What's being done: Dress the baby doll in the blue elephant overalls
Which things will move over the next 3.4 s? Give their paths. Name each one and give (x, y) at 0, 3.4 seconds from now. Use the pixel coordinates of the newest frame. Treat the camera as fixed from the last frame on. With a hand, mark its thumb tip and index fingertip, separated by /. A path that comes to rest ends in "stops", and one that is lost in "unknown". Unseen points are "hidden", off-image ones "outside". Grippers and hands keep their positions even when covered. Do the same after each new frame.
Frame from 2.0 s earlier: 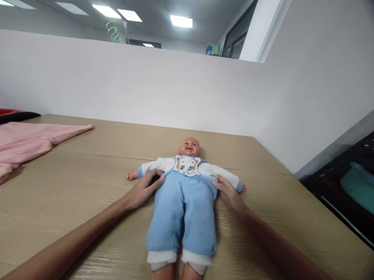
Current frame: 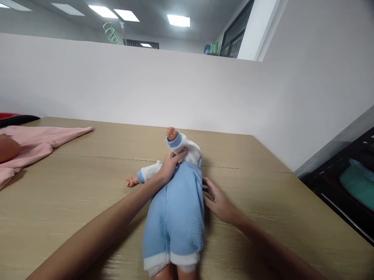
baby doll in blue elephant overalls: (178, 191) (166, 186)
left hand: (187, 149)/(188, 148) (173, 137)/(181, 141)
right hand: (198, 193)/(195, 181) (209, 209)/(215, 213)

